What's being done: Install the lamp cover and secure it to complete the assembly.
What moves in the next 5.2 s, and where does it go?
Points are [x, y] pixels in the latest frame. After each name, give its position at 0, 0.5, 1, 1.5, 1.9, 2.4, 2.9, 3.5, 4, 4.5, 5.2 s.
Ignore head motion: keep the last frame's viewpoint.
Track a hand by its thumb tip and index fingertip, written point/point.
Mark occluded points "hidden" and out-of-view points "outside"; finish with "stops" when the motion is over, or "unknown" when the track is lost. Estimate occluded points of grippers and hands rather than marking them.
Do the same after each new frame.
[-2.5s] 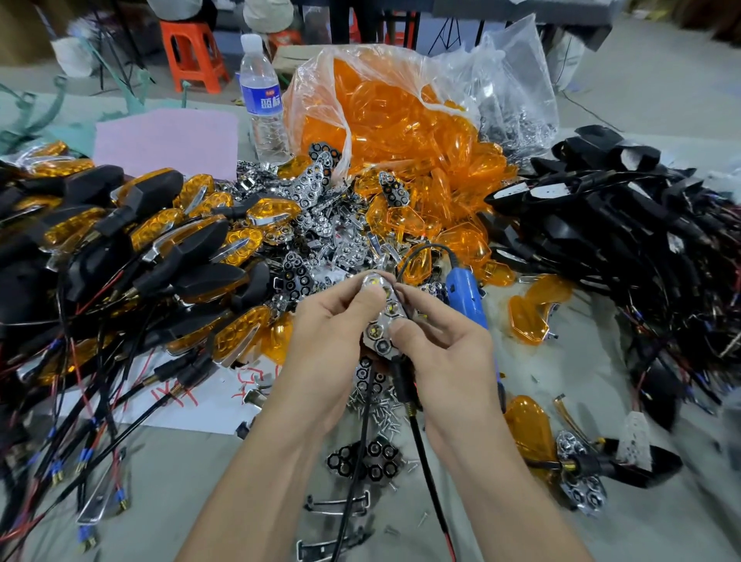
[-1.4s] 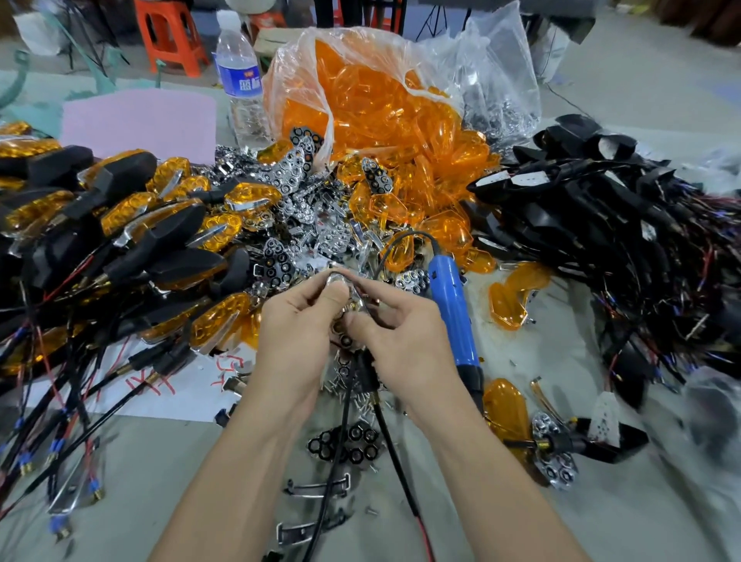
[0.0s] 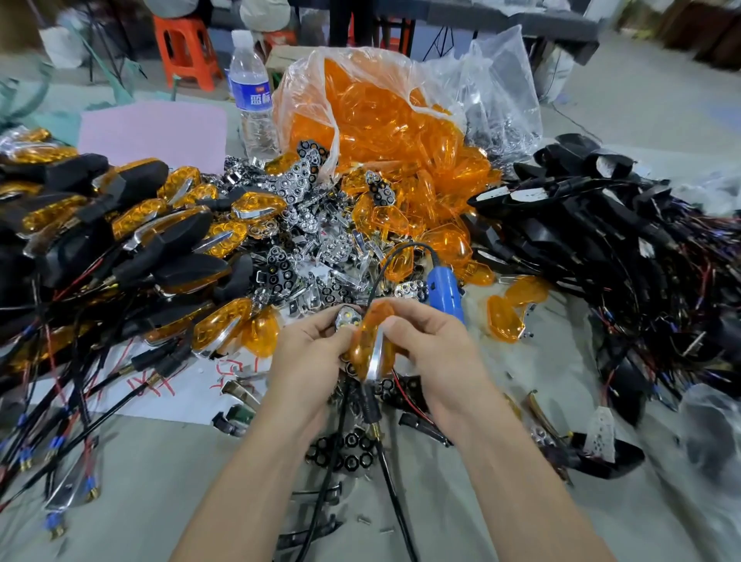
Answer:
black lamp housing with cable: [354, 345] [348, 337] [356, 345] [368, 339] [373, 336] [377, 343] [389, 336] [412, 278] [429, 300] [387, 322] [379, 330]
amber lamp cover with chrome strip: [374, 340] [393, 311] [362, 327] [369, 325] [372, 325] [375, 324] [376, 336] [421, 262] [433, 304] [383, 337] [374, 345]
left hand: [353, 329]/[363, 308] [352, 315]/[344, 287] [356, 316]/[362, 299] [352, 321]/[362, 294] [360, 317]/[365, 289] [365, 313]/[373, 290] [362, 327]/[374, 301] [407, 319]/[393, 258] [393, 301]/[397, 300] [380, 320]/[400, 293] [367, 319]/[401, 314]
right hand: [381, 326]/[374, 304] [382, 324]/[395, 276] [353, 363]/[356, 301] [355, 360]/[360, 293] [360, 356]/[359, 295] [374, 339]/[411, 271] [362, 366]/[375, 306] [408, 281]/[397, 262] [411, 327]/[414, 291] [355, 367]/[363, 305] [341, 373]/[362, 305]

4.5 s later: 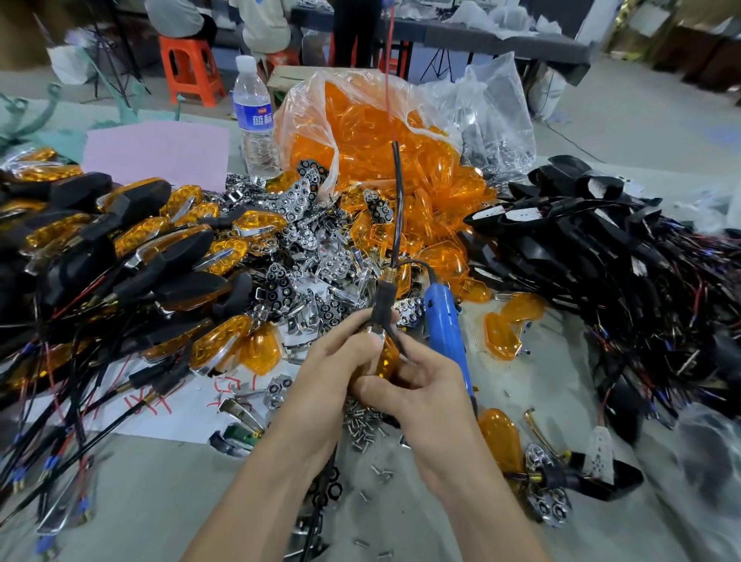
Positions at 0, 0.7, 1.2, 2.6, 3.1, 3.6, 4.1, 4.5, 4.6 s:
black lamp housing with cable: [384, 342] [376, 351] [372, 345] [346, 361] [345, 339] [361, 332] [372, 331] [373, 340] [373, 342]
amber lamp cover with chrome strip: [381, 357] [371, 366] [369, 360] [340, 340] [347, 315] [339, 337] [352, 333] [355, 350] [355, 353]
left hand: [378, 340]/[397, 313] [364, 339]/[399, 334] [381, 329]/[388, 322] [359, 389]/[356, 325] [358, 374]/[336, 300] [369, 345]/[373, 320] [378, 338]/[381, 319] [354, 315]/[372, 295] [355, 319]/[368, 299]
right hand: [353, 387]/[361, 325] [338, 394]/[360, 325] [350, 370]/[354, 334] [374, 368]/[358, 336] [358, 371]/[364, 355] [378, 336]/[351, 399] [387, 331]/[354, 394] [386, 336]/[348, 403] [386, 339]/[347, 406]

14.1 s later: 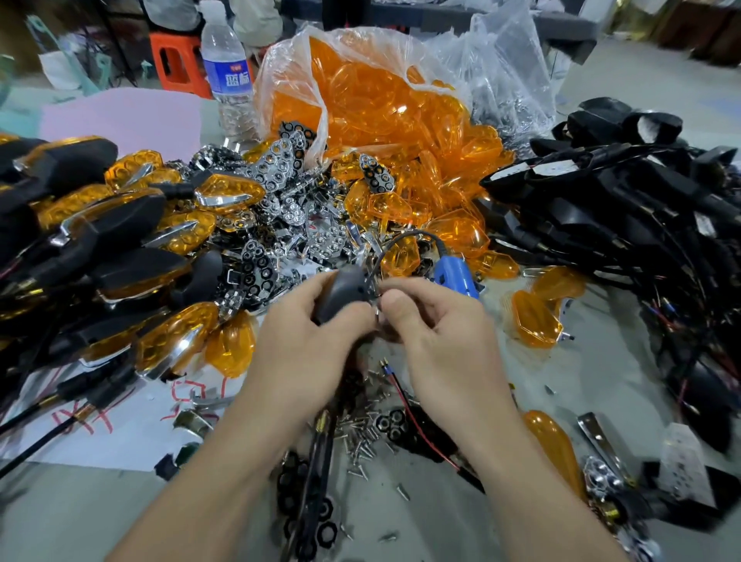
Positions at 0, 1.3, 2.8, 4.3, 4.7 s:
black lamp housing with cable: [343, 297] [344, 309] [359, 312] [290, 287] [293, 288]
blue electric screwdriver: [456, 280] [456, 280] [456, 280] [533, 179] [511, 217]
left hand: [372, 308]/[376, 295] [354, 335]/[348, 317] [386, 366]/[391, 347] [322, 318]/[315, 323] [320, 315]/[310, 323]
right hand: [385, 300]/[370, 297] [392, 315]/[376, 314] [371, 321]/[397, 340] [455, 205]/[478, 179] [452, 233]/[471, 197]

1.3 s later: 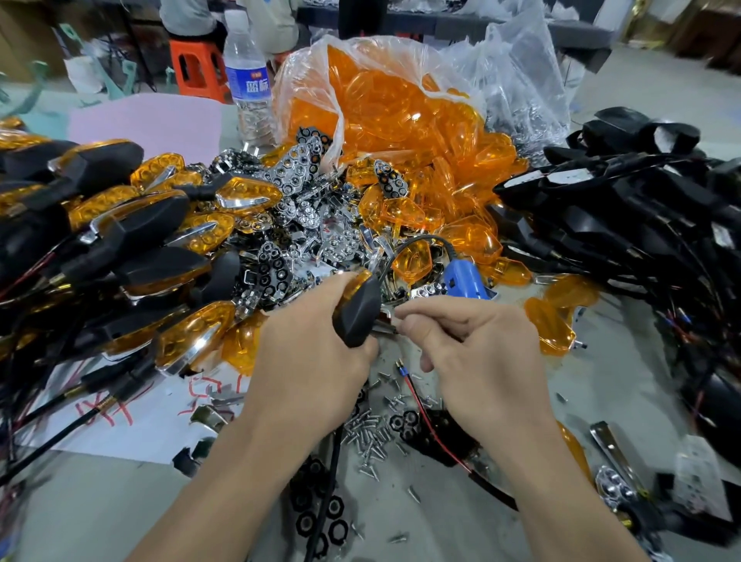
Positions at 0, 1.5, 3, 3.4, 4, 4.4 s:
black lamp housing with cable: [359, 311] [375, 313] [307, 288] stops
amber lamp cover with chrome strip: [354, 285] hidden hidden hidden [290, 288] [291, 289]
blue electric screwdriver: [465, 282] [465, 282] [550, 187] [528, 224] [529, 238] [519, 234]
left hand: [368, 336]/[363, 319] [400, 368]/[406, 349] [338, 319]/[331, 324] [335, 316]/[325, 324] stops
right hand: [407, 318]/[392, 316] [388, 322]/[411, 342] [472, 211]/[495, 186] [469, 238]/[487, 203] [464, 254]/[488, 211] [439, 263]/[476, 207]

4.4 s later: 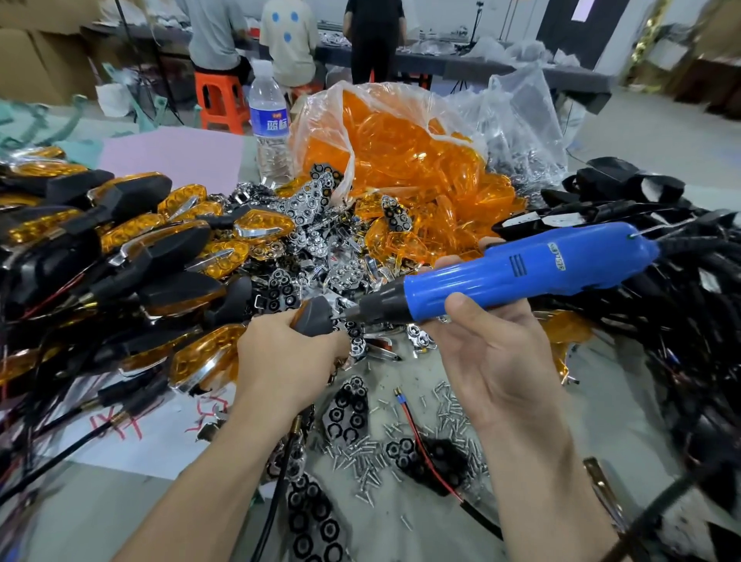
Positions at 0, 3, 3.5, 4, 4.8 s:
black lamp housing with cable: [314, 319] [279, 310] [321, 334] [344, 335] [383, 333]
amber lamp cover with chrome strip: [299, 315] hidden [306, 317] [341, 328] [387, 322]
blue electric screwdriver: [509, 276] [558, 327] [478, 345] [454, 296] [454, 296]
left hand: [337, 344]/[325, 349] [314, 324]/[318, 321] [325, 326]/[331, 293] [377, 340]/[370, 296] [371, 360]/[373, 286]
right hand: [437, 299]/[471, 249] [467, 367]/[482, 271] [456, 315]/[481, 294] [361, 311]/[346, 305] [431, 290]/[400, 283]

